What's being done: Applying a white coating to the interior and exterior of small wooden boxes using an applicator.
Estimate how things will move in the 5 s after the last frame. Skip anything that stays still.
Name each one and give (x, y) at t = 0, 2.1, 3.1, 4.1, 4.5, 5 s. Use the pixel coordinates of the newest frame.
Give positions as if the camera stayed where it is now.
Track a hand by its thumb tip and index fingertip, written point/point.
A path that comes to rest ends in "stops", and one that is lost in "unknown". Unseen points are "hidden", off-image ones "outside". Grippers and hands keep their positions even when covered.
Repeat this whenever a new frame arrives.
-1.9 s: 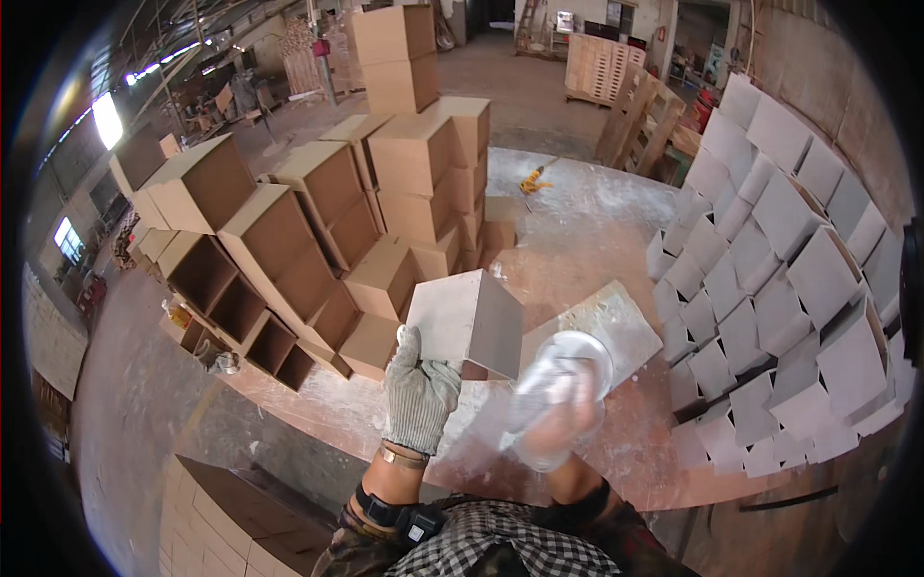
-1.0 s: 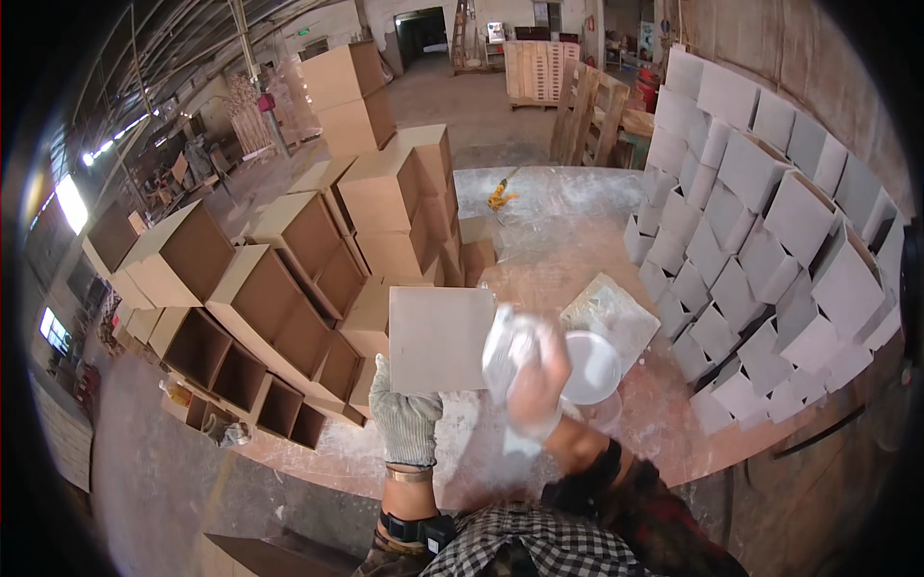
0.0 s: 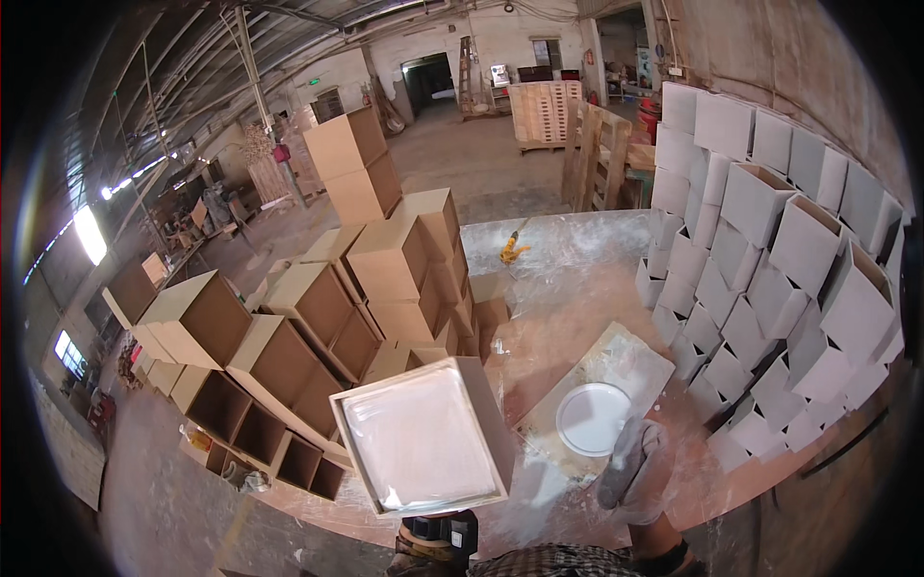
white-coated wooden box: (422, 437) (530, 415) (534, 416) (544, 429) (504, 427) (492, 409)
white-stained applicator pad: (622, 462) (621, 412) (602, 401) (641, 400) (687, 412) (676, 445)
left hand: (459, 424)/(452, 411) (491, 448)/(474, 425) (476, 444)/(485, 411) (469, 450)/(483, 425) (420, 445)/(439, 423) (492, 473)/(512, 456)
right hand: (647, 434)/(639, 454) (608, 406)/(629, 373) (611, 397)/(616, 376) (643, 398)/(655, 372) (654, 407)/(682, 389) (651, 442)/(676, 421)

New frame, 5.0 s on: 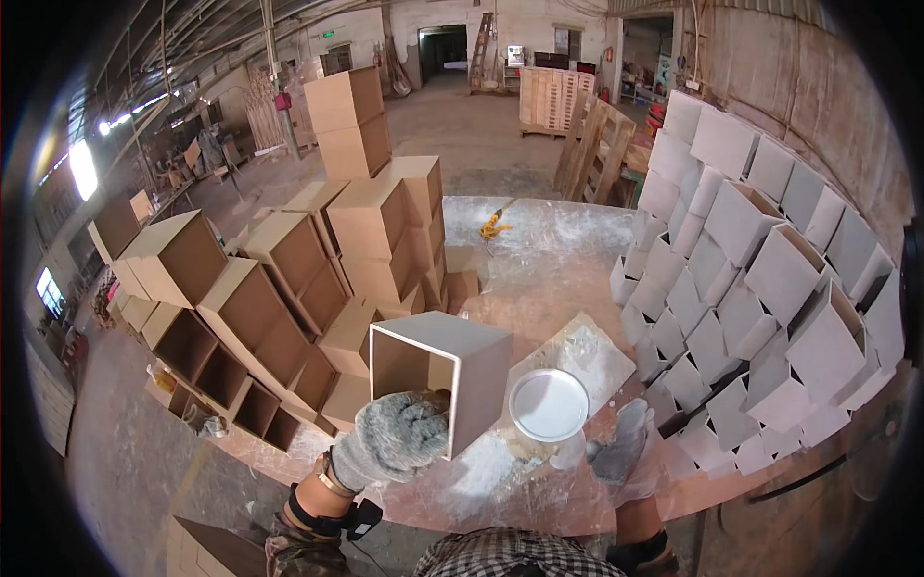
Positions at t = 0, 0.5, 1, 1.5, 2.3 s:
white-coated wooden box: (440, 378) (486, 345) (605, 214) (789, 182) (777, 184)
white-stained applicator pad: (621, 443) (621, 451) (619, 469) (623, 457) hidden
left hand: (433, 441)/(454, 427) (464, 398)/(490, 382) (561, 265)/(577, 257) (768, 181)/(779, 173) (769, 184)/(769, 154)
right hand: (596, 436)/(624, 419) (634, 428)/(614, 433) (643, 439)/(627, 440) (663, 420)/(650, 420) (662, 408)/(650, 409)

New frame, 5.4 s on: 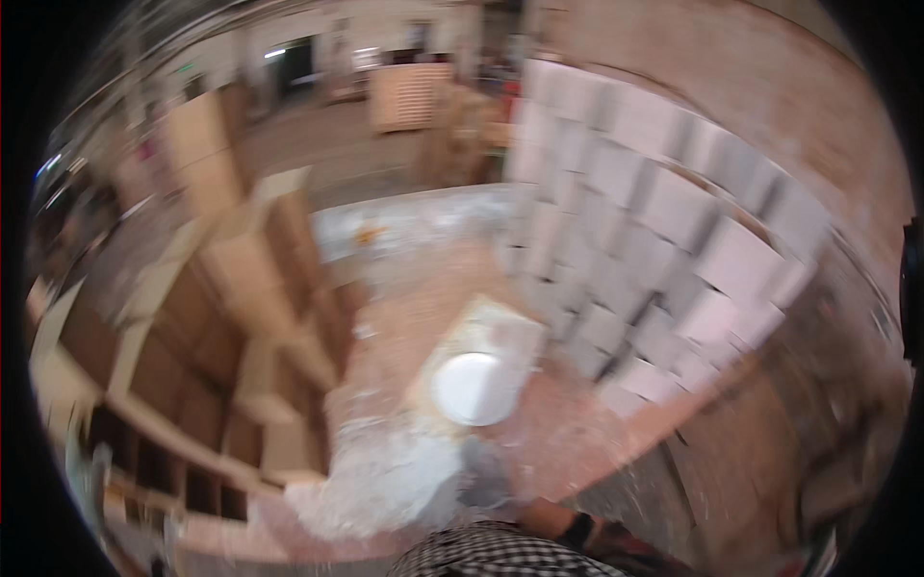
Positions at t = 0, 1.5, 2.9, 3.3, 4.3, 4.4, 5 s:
white-stained applicator pad: (484, 473) (519, 467) (485, 460) (498, 453) (487, 467) (482, 470) (482, 482)
brown wooden box: (75, 339) (107, 310) (462, 484) (466, 477) (464, 486) stops
left hand: (90, 438)/(74, 407) (90, 322)/(94, 319) (427, 479)/(442, 471) (433, 478)/(440, 468) (436, 485)/(439, 474) (433, 486)/(439, 476) (424, 490)/(434, 482)
right hand: (466, 485)/(479, 460) (515, 429)/(484, 447) (476, 452)/(471, 449) (486, 435)/(485, 438) (471, 447)/(465, 446) (468, 457)/(457, 454) (480, 478)/(471, 481)

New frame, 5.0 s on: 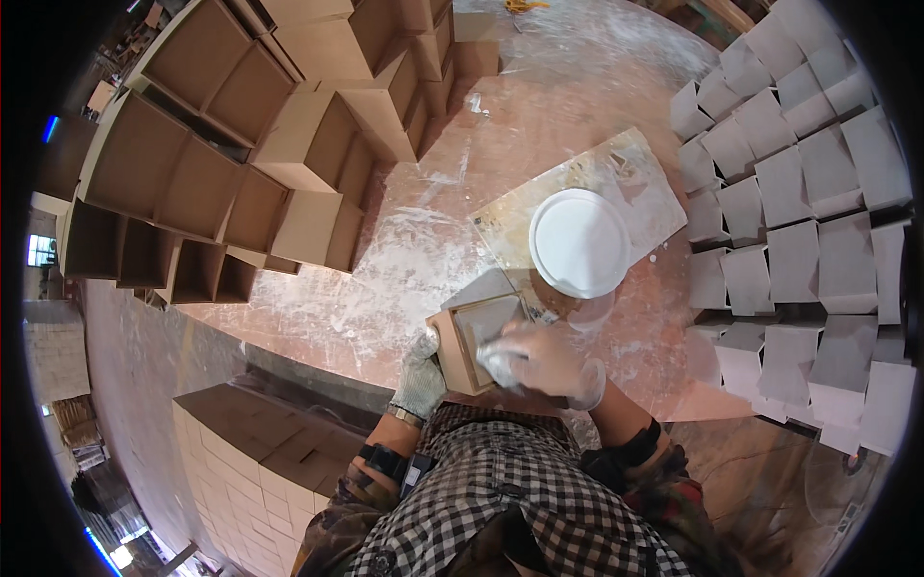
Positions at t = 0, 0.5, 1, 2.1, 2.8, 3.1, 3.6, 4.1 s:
white-stained applicator pad: (500, 362) (483, 352) (482, 385) (503, 382) (514, 375) (508, 375) (527, 371) (523, 358)
brown wooden box: (479, 343) (476, 346) (480, 349) (483, 344) (485, 343) (486, 341) (488, 337) (480, 324)
left hand: (433, 331)/(451, 321) (432, 330)/(448, 319) (429, 325)/(448, 317) (432, 319)/(448, 312) (438, 318)/(453, 310) (439, 316)/(455, 307) (442, 308)/(458, 299) (439, 295)/(454, 282)
right hand: (499, 358)/(488, 353) (480, 325)/(468, 313) (480, 381)/(468, 377) (519, 388)/(516, 387) (519, 380)/(516, 379) (511, 378)/(509, 377) (528, 371)/(527, 372) (518, 339)/(508, 330)

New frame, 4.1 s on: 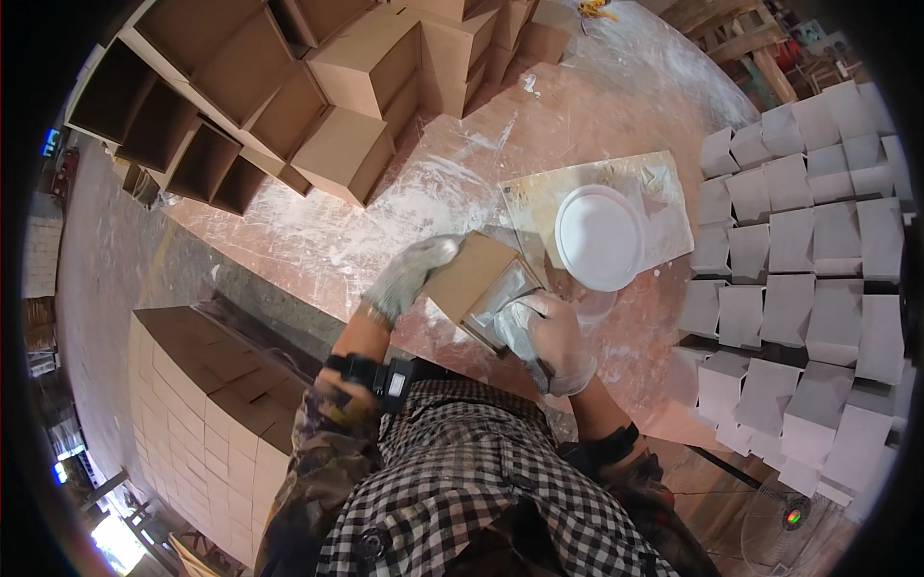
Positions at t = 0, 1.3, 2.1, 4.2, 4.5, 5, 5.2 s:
white-stained applicator pad: (520, 333) (502, 323) (543, 346) (495, 342) (545, 330) (533, 321) (497, 327)
brown wooden box: (484, 290) (491, 279) (492, 283) (498, 280) (497, 272) stops
left hand: (452, 250)/(465, 243) (438, 235)/(457, 234) (443, 236)/(460, 231) (443, 230)/(466, 231) (443, 221)/(464, 224) (458, 208)/(477, 217) (468, 204)/(480, 218)
right hand: (520, 313)/(511, 302) (506, 319)/(491, 311) (484, 355)/(489, 351) (497, 335)/(499, 340) (542, 298)/(541, 302) (533, 314)/(536, 313) (508, 322)/(509, 319)

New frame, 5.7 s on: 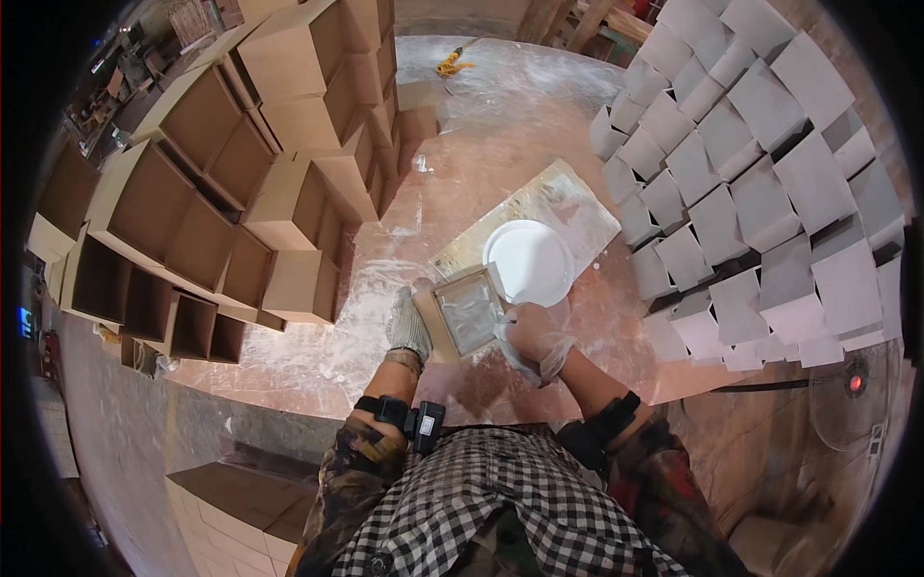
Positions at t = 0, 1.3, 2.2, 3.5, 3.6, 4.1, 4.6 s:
white-stained applicator pad: (511, 345) (454, 302) (451, 309) (461, 353) (459, 345) (436, 357) (462, 331)
brown wooden box: (462, 313) (445, 314) (444, 322) (454, 316) stops
right hand: (500, 328)/(500, 329) (448, 284)/(448, 285) (438, 287)/(438, 287) (448, 338)/(441, 341) (456, 331)/(452, 334) (455, 348)/(448, 346) (476, 337)/(474, 336)

